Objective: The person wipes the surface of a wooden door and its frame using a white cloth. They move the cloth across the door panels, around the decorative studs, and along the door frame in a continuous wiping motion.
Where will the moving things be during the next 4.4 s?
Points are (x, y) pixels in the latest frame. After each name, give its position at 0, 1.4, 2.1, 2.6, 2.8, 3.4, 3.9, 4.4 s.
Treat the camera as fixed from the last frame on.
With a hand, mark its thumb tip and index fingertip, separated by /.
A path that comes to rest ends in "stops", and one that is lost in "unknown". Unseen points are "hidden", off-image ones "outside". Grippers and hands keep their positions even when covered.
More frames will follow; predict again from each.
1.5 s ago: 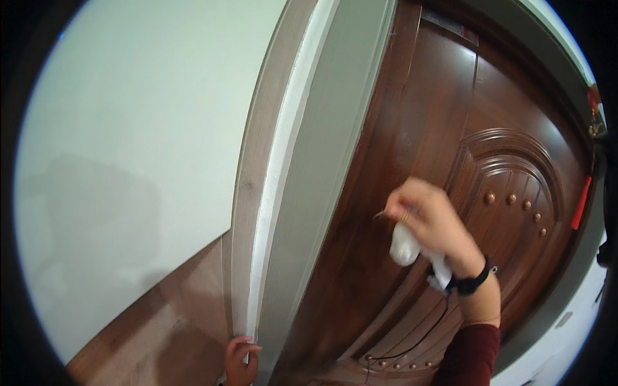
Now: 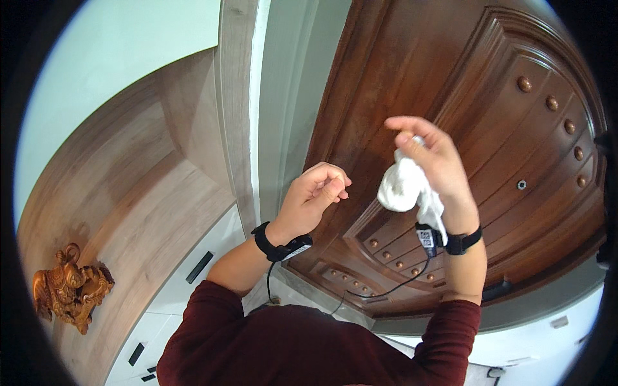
white cloth: (406, 185) outside outside outside outside outside (317, 6) (290, 99)
left hand: (339, 182)/(344, 187) (291, 255)/(289, 251) (249, 270)/(256, 267) (246, 262)/(247, 256) (254, 264)/(254, 259) (262, 269)/(262, 263) (262, 270)/(262, 265) (262, 265)/(267, 261)
right hand: (397, 137)/(387, 126) outside unknown

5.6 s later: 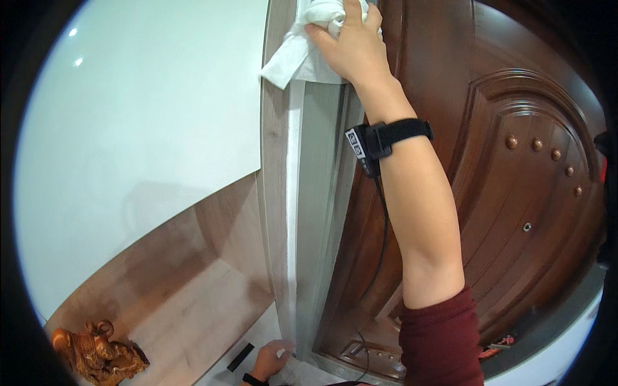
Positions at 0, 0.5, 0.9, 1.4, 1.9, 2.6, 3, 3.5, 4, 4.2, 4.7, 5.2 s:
white cloth: (319, 37) (326, 156) (389, 49) (380, 122) (371, 133) (370, 148) (381, 146) (406, 43) outside (387, 40) (476, 52) (508, 73)
left hand: (288, 351)/(292, 345) (296, 353)/(300, 349) (290, 354)/(293, 350) (302, 353)/(304, 350) (307, 349)/(314, 346) (314, 285)/(302, 250) (322, 280)/(305, 243) (321, 275)/(304, 248) (317, 278)/(300, 250) (313, 276)/(300, 247) (316, 274)/(302, 245) (311, 269)/(299, 241)
right hand: (317, 32)/outside (322, 171)/(334, 119) (393, 30)/(407, 5) (374, 131)/(375, 98) (376, 143)/(374, 111) (378, 156)/(369, 126) (389, 159)/(384, 129) (411, 45)/(409, 20) outside (390, 45)/(384, 15) (477, 50)/(478, 25) (512, 70)/(520, 45)

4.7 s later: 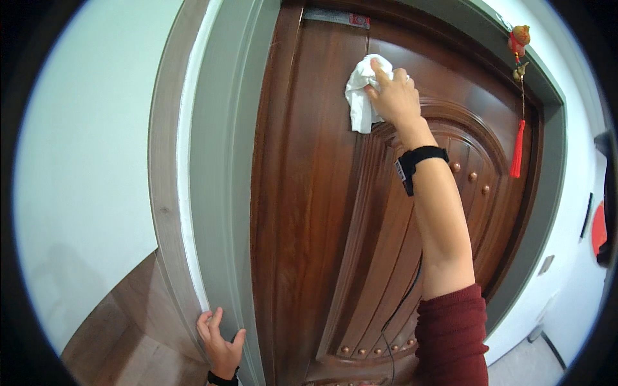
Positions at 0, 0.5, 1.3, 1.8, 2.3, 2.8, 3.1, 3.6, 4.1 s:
white cloth: (367, 89) (400, 104) (387, 115) (434, 115) (437, 116) (492, 159) (498, 171) (392, 95) (478, 105)
left hand: (241, 334)/(219, 310) (236, 331)/(215, 307) (229, 334)/(203, 308) (225, 333)/(198, 310) (218, 330)/(192, 307) (219, 328)/(192, 305) (222, 326)/(194, 304) (221, 326)/(193, 306) (217, 327)/(189, 307)
right hand: (368, 87)/(372, 62) (405, 100)/(414, 74) (402, 110)/(381, 94) (436, 104)/(437, 85) (448, 110)/(447, 94) (490, 157)/(503, 146) (497, 164)/(506, 158) (397, 82)/(394, 78) (480, 93)/(478, 83)

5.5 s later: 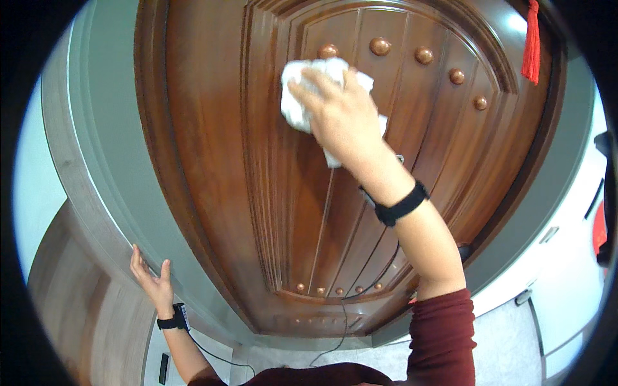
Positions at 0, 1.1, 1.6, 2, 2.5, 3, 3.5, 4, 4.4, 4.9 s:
white cloth: (319, 96) (437, 155) (404, 197) (392, 188) (455, 161) (456, 206) (471, 210) (538, 106) (541, 121) (535, 148)
left hand: (163, 261)/(134, 245) (161, 259)/(132, 244) (161, 259)/(131, 243) (159, 259)/(131, 243) (156, 254)/(130, 240) (171, 252)/(146, 240) (210, 275)/(189, 262) (210, 260)/(194, 246) (220, 246)/(204, 231) (236, 248)/(223, 234)
right hand: (317, 109)/(298, 88) (429, 171)/(426, 141) (399, 209)/(397, 183) (398, 198)/(393, 169) (455, 174)/(456, 145) (459, 215)/(462, 190) (469, 215)/(480, 191) (540, 115)/(541, 93) (539, 126)/(548, 106) (536, 146)/(553, 136)

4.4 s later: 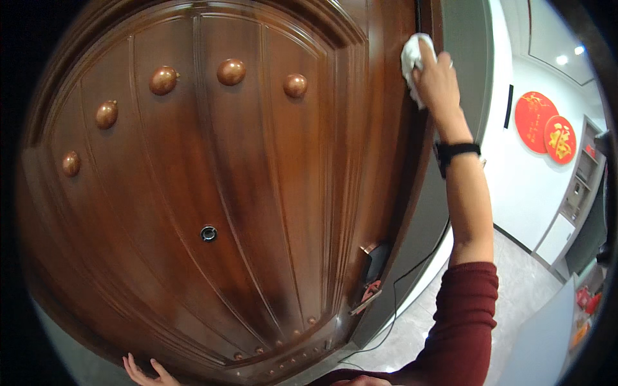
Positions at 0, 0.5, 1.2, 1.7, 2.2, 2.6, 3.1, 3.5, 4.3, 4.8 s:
white cloth: (417, 64) (420, 98) (422, 20) (410, 162) (407, 155) (397, 204) (406, 131) (354, 234) (338, 251) (317, 217)
left hand: (145, 360)/(126, 353) (158, 356)/(140, 349) (187, 362)/(175, 354) (200, 356)/(190, 348) (192, 369)/(181, 360) (187, 380)/(176, 373) (188, 380)/(178, 373) (187, 379)/(177, 372) outside outside
right hand: (417, 70)/(422, 42) (421, 95)/(439, 73) (421, 15)/(433, 10) (408, 171)/(429, 143) (404, 164)/(428, 140) (394, 213)/(417, 187) (406, 148)/(417, 119) (350, 249)/(354, 218) (336, 261)/(332, 237) (313, 240)/(307, 214)

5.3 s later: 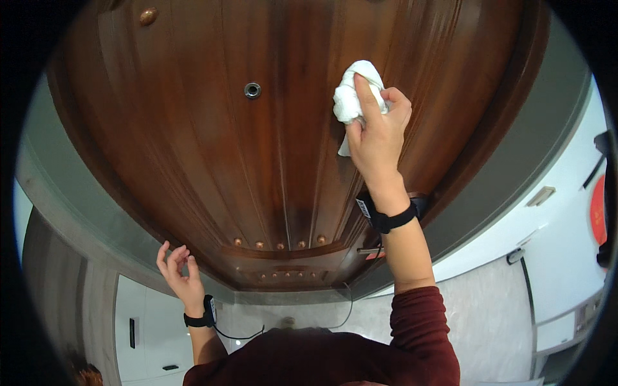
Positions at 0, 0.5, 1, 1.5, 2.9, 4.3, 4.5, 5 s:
white cloth: (358, 95) (306, 196) (286, 179) (293, 133) (202, 169) (187, 212) (194, 231) (170, 214)
left hand: (188, 256)/(183, 248) (181, 306)/(175, 300) (163, 288)/(157, 282) (133, 300)/(127, 294) (145, 301)/(141, 295) (139, 325)/(134, 320) (134, 332)/(129, 328) (131, 341)/(127, 338)
right hand: (357, 127)/(354, 91) (315, 199)/(297, 190) (287, 196)/(277, 176) (293, 154)/(286, 123) (211, 182)/(193, 167) (188, 218)/(177, 209) (191, 231)/(181, 224) (173, 218)/(163, 209)

